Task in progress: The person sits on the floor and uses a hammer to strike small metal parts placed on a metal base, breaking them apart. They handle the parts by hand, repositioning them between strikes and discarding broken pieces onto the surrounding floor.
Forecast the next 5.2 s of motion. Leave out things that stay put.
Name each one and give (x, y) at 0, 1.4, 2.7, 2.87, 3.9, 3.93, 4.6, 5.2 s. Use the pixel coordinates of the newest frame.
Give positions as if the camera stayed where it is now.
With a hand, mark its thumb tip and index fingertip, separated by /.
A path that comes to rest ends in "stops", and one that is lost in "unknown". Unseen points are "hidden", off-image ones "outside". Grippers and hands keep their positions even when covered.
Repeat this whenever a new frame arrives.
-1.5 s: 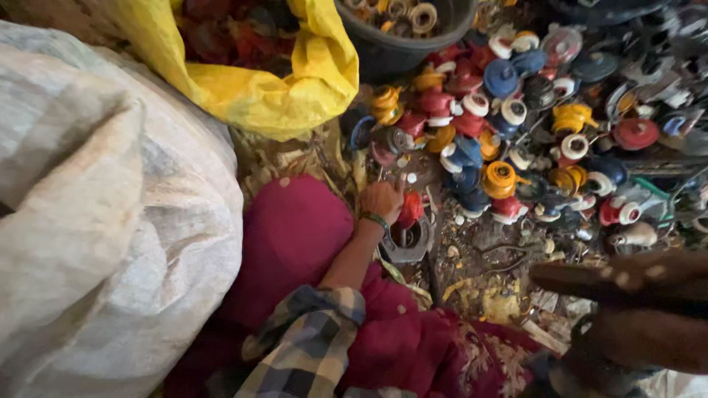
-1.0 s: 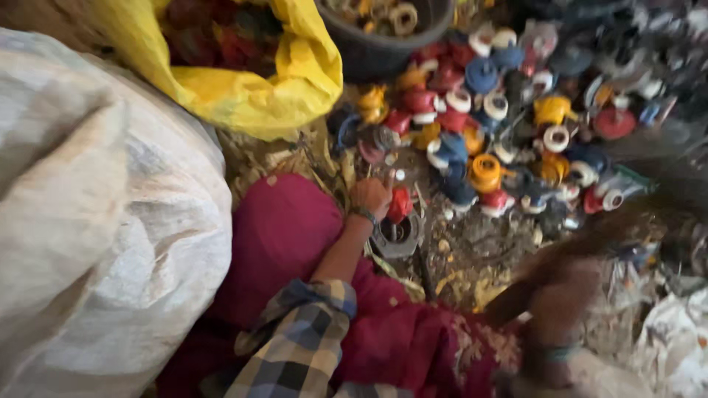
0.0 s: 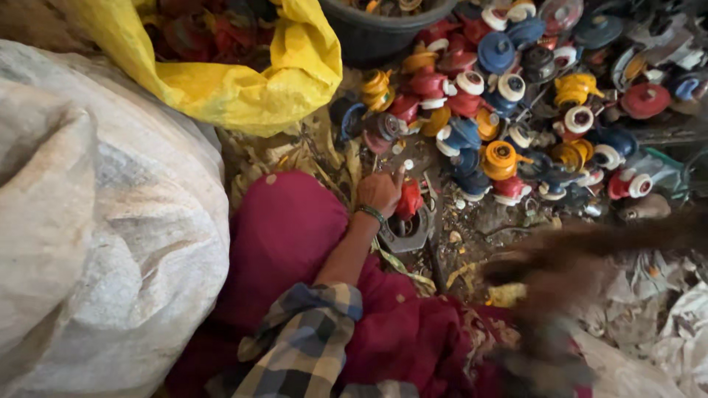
wooden-handled hammer: (608, 241) (443, 242) (436, 224) (462, 221) (463, 254) stops
red gas regulator body: (409, 199) (399, 181) (398, 186) (406, 182) (387, 182) (385, 181) (411, 169) (407, 158)
left hand: (401, 170)/(388, 189) (400, 177)/(379, 172) (394, 171)/(381, 185) (394, 159)/(384, 176) (384, 168)/(374, 171) (381, 167)/(373, 169) (403, 158)/(409, 151) (391, 139)/(398, 140)
right hand: (482, 239)/(483, 245) (439, 264)/(441, 262) (442, 247)/(454, 246) (450, 249)/(458, 255) (458, 264)/(458, 269) (458, 264)/(460, 270) (419, 192)/(417, 174) (427, 200)/(432, 177)

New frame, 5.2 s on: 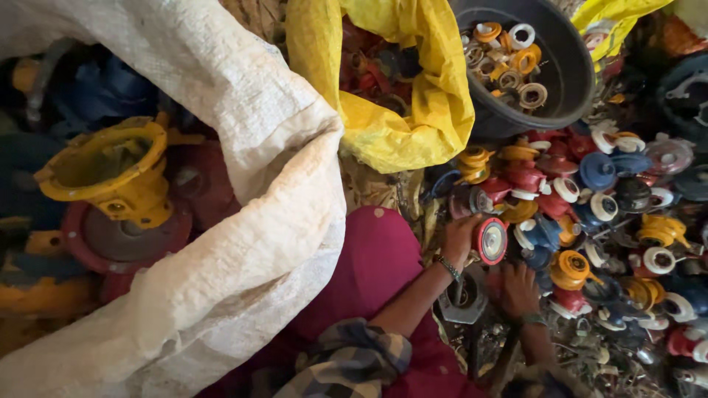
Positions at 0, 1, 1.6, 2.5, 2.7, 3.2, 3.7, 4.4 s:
red gas regulator body: (487, 240) (479, 242) (485, 292) (490, 315) (489, 314) (488, 317) (480, 316) (486, 313)
round red regulator cap: (494, 283) (370, 93) stops
round silver and black diaphragm disc: (493, 240) (486, 243) (486, 292) (501, 319) (502, 320) (502, 322) (498, 324) (518, 324)
left hand: (477, 217)/(483, 220) (470, 220)/(467, 228) (489, 255)/(493, 275) (497, 273)/(496, 298) (495, 275)/(492, 299) (495, 278)/(489, 304) (487, 280)/(475, 301) (489, 281)/(472, 297)
right hand: (491, 287)/(504, 267) (536, 244)/(583, 212) (510, 333)/(530, 320) (514, 334)/(535, 323) (500, 332)/(522, 326) (492, 334)/(509, 329) (498, 336)/(508, 333) (500, 335)/(509, 331)

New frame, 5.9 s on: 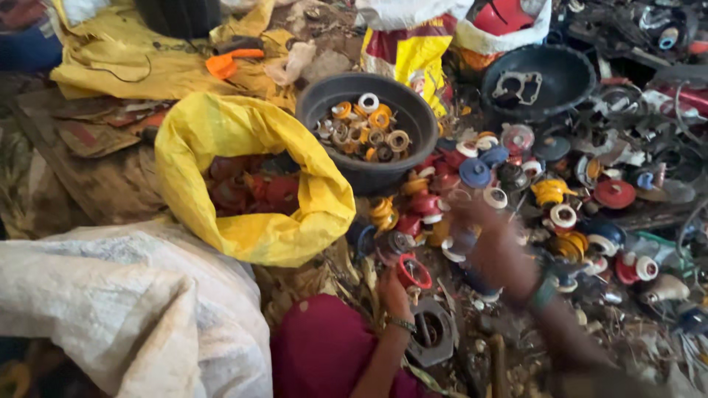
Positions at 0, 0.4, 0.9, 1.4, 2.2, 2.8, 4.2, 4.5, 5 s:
wooden-handled hammer: (498, 359) (498, 359) (498, 359) (498, 359) (498, 359) (489, 366) (468, 348) (451, 350) (468, 348)
red gas regulator body: (413, 273) (422, 277) (439, 306) (454, 325) (467, 370) (389, 294) (405, 318) stops
beige plastic collar ring: hidden hidden hidden hidden (487, 393) (403, 299) (418, 325) stops
left hand: (393, 266)/(400, 262) (397, 274)/(412, 276) (421, 289)/(433, 295) (442, 295)/(458, 303) (463, 370)/(465, 350) (393, 295)/(390, 295) (406, 325)/(404, 320) (406, 335)/(403, 330) (405, 344)/(405, 338)
right hand: (459, 232)/(452, 200) (457, 368)/(457, 358) (453, 354)/(454, 337) (460, 347)/(470, 322) (478, 341)/(447, 359) (489, 348)/(485, 341) (453, 396)/(474, 377) (441, 395)/(460, 371) (456, 391)/(480, 375)

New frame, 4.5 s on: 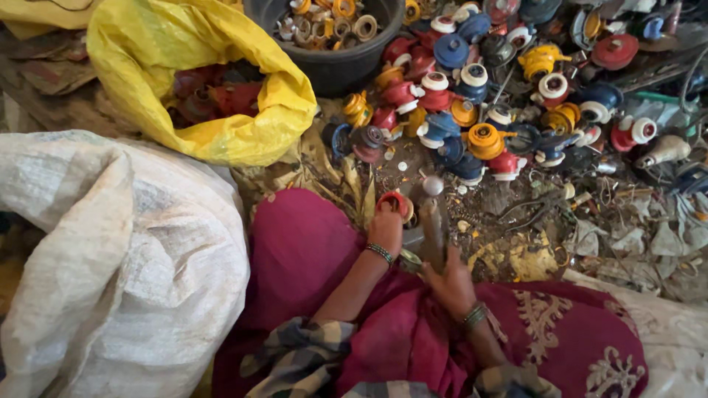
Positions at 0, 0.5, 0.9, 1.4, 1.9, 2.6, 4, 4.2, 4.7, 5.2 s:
wooden-handled hammer: (431, 224) (451, 225) (495, 221) (456, 237) (514, 230) (611, 223) (469, 263) (469, 264) (469, 266) (433, 242)
red gas regulator body: (392, 206) (393, 205) (392, 211) (391, 203) (392, 207) (405, 204) (399, 170) (403, 210) stops
beige plastic collar ring: (407, 209) (408, 210) (407, 215) (405, 209) (404, 215) (416, 213) (391, 187) (403, 220) (413, 217) (415, 216)
left hand: (395, 222)/(394, 219) (395, 230)/(395, 226) (396, 226)/(398, 216) (398, 219)/(396, 207) (395, 227)/(395, 216) (406, 225)/(407, 218) (397, 170)/(396, 163) (407, 197)/(400, 192) (409, 217)/(402, 215) (409, 223)/(403, 219)
right hand: (422, 264)/(441, 243) (440, 262)/(463, 247) (474, 258)/(493, 246) (442, 252)/(453, 253) (484, 251)/(492, 247) (548, 260)/(560, 249) (474, 264)/(458, 272) (470, 261)/(458, 271) (459, 269)/(456, 274) (428, 273)/(446, 257)

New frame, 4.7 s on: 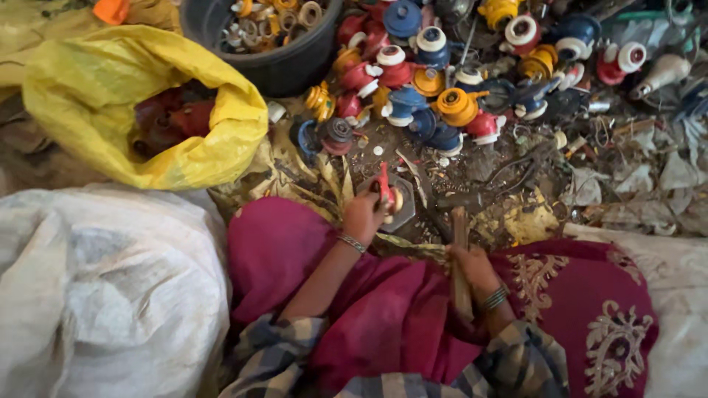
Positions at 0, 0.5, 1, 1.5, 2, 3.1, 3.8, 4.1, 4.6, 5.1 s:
wooden-handled hammer: (460, 241) (413, 225) (497, 204) (447, 219) (508, 203) hidden (436, 234) stops
red gas regulator body: (383, 196) (380, 198) (381, 195) (376, 192) (377, 198) (361, 169) (365, 167) (370, 168) (358, 166) (363, 171)
beige plastic collar ring: (396, 200) (399, 198) (401, 196) (399, 194) (400, 201) (410, 194) (308, 16) stops
left hand: (386, 203)/(379, 202) (388, 209)/(382, 205) (390, 215)/(386, 208) (392, 215)/(385, 207) (388, 214)/(382, 210) (353, 168)/(355, 170) (355, 165)/(359, 165) (362, 165)/(369, 171) (350, 168)/(353, 170) (357, 169)/(359, 173)
right hand: (449, 246)/(448, 252) (411, 258)/(428, 239) (466, 248)/(470, 241) (436, 237)/(447, 234) (457, 235)/(464, 227) (412, 194)/(423, 176) (381, 135)/(387, 127) (387, 172)/(383, 169) (403, 214)/(409, 202) outside

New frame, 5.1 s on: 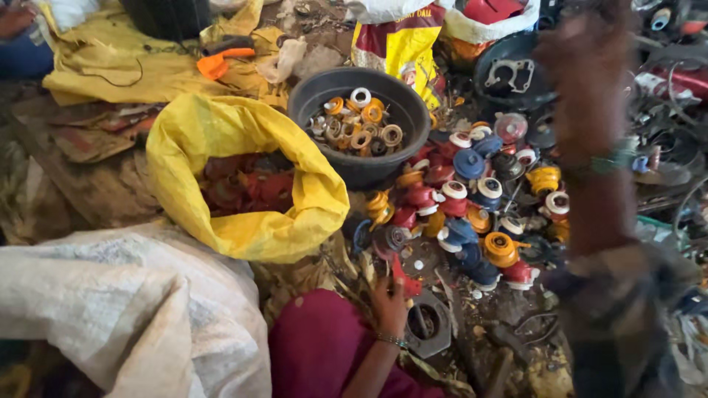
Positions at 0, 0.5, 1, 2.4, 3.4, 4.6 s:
red gas regulator body: (404, 281) (444, 302) (439, 341) (454, 303) (444, 309) (383, 285)
left hand: (400, 277)/(398, 281) (433, 289)/(437, 290) (443, 307)/(431, 330) (405, 278)/(405, 283) (445, 325)/(437, 300) (392, 285)/(375, 285)
right hand: (558, 52)/(580, 23) (491, 284)/(487, 278) (463, 342)/(448, 329) (462, 331)/(451, 315) (468, 331)/(454, 303) (492, 365)/(488, 366)

